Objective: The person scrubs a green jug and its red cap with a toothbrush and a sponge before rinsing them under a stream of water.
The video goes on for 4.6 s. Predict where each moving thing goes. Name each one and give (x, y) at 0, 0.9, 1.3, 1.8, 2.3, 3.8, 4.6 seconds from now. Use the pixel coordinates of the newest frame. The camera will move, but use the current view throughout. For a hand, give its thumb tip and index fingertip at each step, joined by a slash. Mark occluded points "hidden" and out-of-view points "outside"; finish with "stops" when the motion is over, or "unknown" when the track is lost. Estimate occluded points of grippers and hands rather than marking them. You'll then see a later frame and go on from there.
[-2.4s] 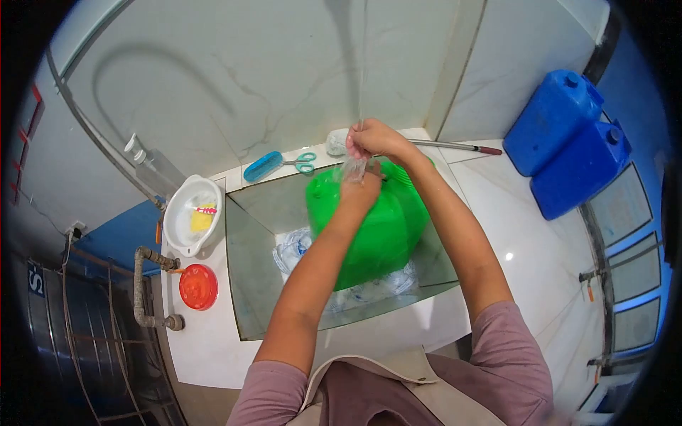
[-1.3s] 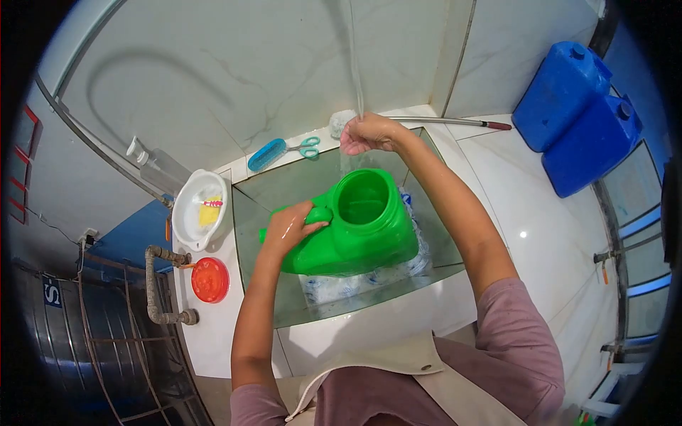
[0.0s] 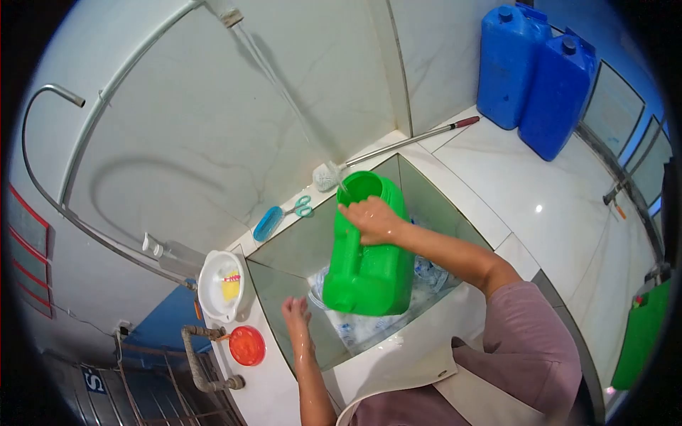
green plastic jug: (369, 253) (275, 255) (253, 254) (268, 264) (279, 260) (358, 255) (360, 251)
left hand: (297, 299)/(293, 295) (228, 352)/(241, 334) (212, 364)/(222, 345) (220, 364)/(227, 348) (229, 352)/(237, 339) (324, 248)/(304, 235) (355, 255)/(338, 245)
right hand: (358, 232)/(342, 208) (304, 158)/(317, 152) (289, 156)/(305, 149) (298, 172)/(313, 165) (294, 164)/(313, 157) (352, 220)/(345, 198) (347, 183)/(349, 182)

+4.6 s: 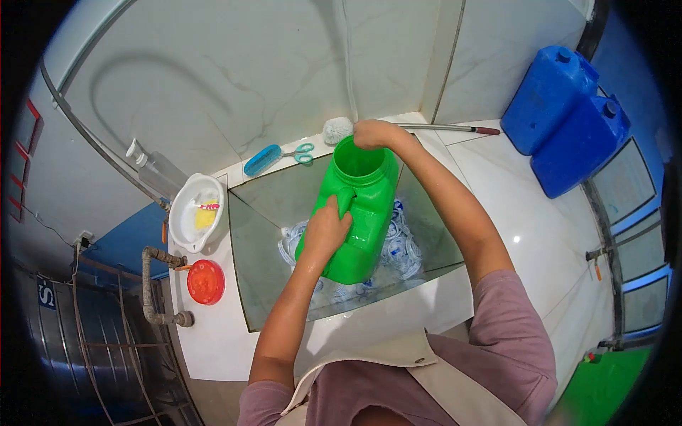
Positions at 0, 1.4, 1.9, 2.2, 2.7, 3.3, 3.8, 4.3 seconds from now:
green plastic jug: (355, 213) (365, 210) (349, 213) (337, 233) (305, 241) (332, 237) (356, 216) (355, 216)
left hand: (349, 215)/(335, 200) (364, 168)/(356, 155) (334, 196)/(327, 189) (310, 236)/(303, 228) (255, 254)/(247, 260) (292, 251)/(288, 247) (348, 180)/(337, 176) (356, 174)/(341, 190)
right hand: (364, 142)/(364, 142) (339, 124)/(333, 131) (357, 130)/(356, 139) (350, 134)/(348, 142) (349, 139)/(348, 148) (351, 141)/(347, 148) (345, 130)/(339, 138) (349, 128)/(346, 135)

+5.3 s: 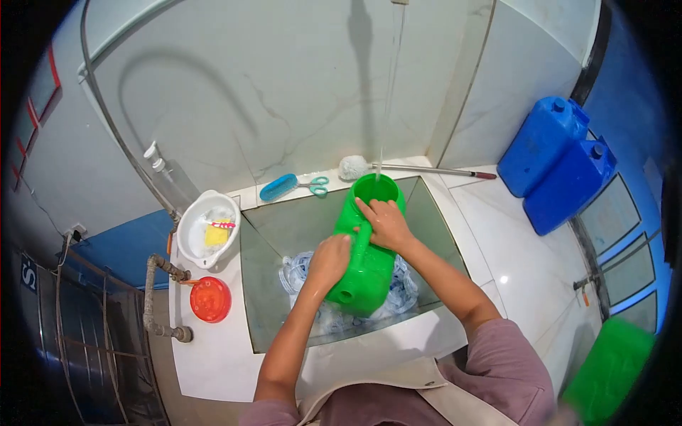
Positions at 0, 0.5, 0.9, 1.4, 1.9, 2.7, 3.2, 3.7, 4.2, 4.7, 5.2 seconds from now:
green plastic jug: (368, 250) (311, 216) (292, 232) (286, 214) (280, 203) (366, 220) (350, 237) (371, 246) (367, 245) (367, 249) (379, 239)
left hand: (346, 238)/(344, 243) (253, 280)/(268, 283) (187, 316)/(207, 301) (175, 317)/(190, 297) (172, 315)/(185, 293) (378, 185)/(359, 137) (259, 207)/(246, 190) (364, 239)/(353, 223) (363, 243)/(349, 228) (366, 223)/(354, 216) (382, 205)/(375, 196)
right hand: (366, 229)/(363, 200) (351, 144)/(364, 114) (358, 142)/(372, 144) (363, 126)/(379, 130) (359, 121)/(374, 124) (369, 227)/(361, 226) (413, 198)/(410, 191) (370, 219)/(364, 200) (384, 179)/(380, 179) (368, 171)/(363, 177) (371, 163)/(365, 167)

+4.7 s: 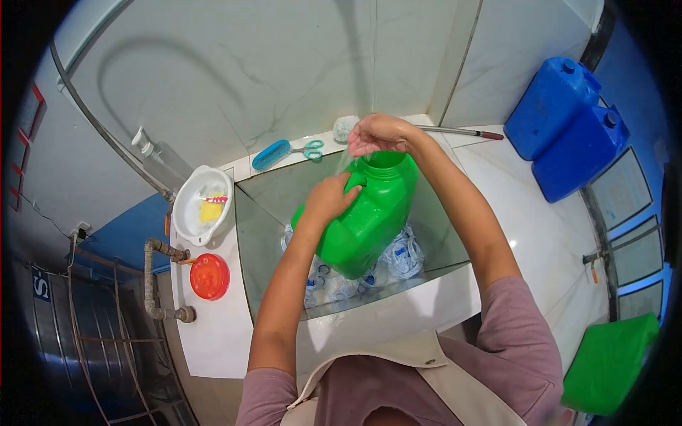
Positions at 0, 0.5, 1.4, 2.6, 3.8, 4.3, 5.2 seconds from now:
green plastic jug: (362, 215) (376, 204) (321, 211) (289, 203) (376, 164) (354, 170) (373, 165)
orange valve lever: (185, 261) (185, 261) (185, 261) (185, 261) (167, 256) stops
left hand: (360, 187)/(347, 180) (378, 167)/(369, 158) (259, 258)/(268, 258) (190, 284)/(205, 270) (158, 249)/(163, 250) stops
right hand: (358, 131)/(354, 138) (361, 122)/(355, 127) (336, 158)/(325, 123) (357, 102)/(365, 105) (357, 214)/(353, 207) (365, 209)/(362, 202) (384, 208)/(382, 199)

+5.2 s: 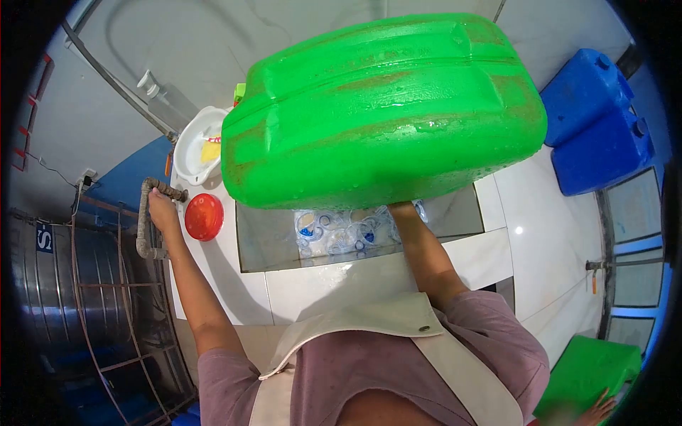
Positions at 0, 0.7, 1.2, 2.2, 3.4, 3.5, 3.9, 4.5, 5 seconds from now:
green plastic jug: (384, 117) (379, 117) (396, 111) (398, 202) (395, 213) stops
large red cap: (204, 217) (204, 217) (204, 217) (197, 210) (373, 118) (368, 116) (378, 113) (366, 108) (370, 115)
orange valve lever: (163, 195) (164, 193) (175, 201) (184, 200) stops
left hand: (157, 188)/(160, 194) (158, 187)/(160, 193) (184, 201)/(176, 198) (216, 207)/(185, 208) (360, 89)/(376, 106) (347, 89)/(375, 105) (353, 91)/(379, 97) (353, 117)/(348, 97) (360, 113)/(369, 108)
right hand: (390, 163)/(389, 153) (398, 165)/(399, 154) (434, 164)/(430, 150) (434, 196)/(439, 180) (375, 76)/(369, 84) (375, 75)/(368, 82) (378, 68)/(373, 77) stops

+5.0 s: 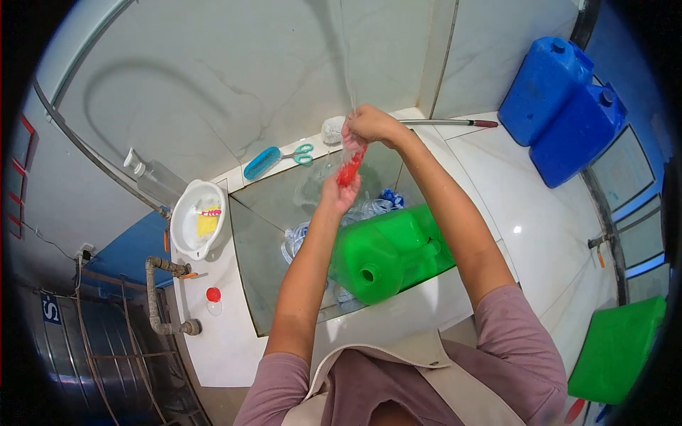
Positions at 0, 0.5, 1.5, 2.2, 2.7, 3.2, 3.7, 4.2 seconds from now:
large red cap: (351, 167) (347, 150) (347, 145) (360, 155) (386, 147) (404, 164) (399, 164) (368, 173)
small red cap: (213, 294) (213, 294) (211, 294) (271, 231) (349, 174) (368, 158) (370, 157) (346, 180)
left hand: (341, 167)/(348, 161) (332, 154)/(333, 147) (220, 293)/(212, 286) (270, 223)/(272, 219) (349, 172)/(350, 169) (369, 158)/(368, 152) (368, 148)/(369, 150) (354, 184)/(346, 179)
right hand: (351, 126)/(347, 135) (361, 177)/(351, 169) (350, 162)/(344, 155) (363, 186)/(351, 181) (386, 144)/(388, 136) (405, 147)/(406, 148) (396, 156)/(398, 155) (365, 192)/(355, 186)

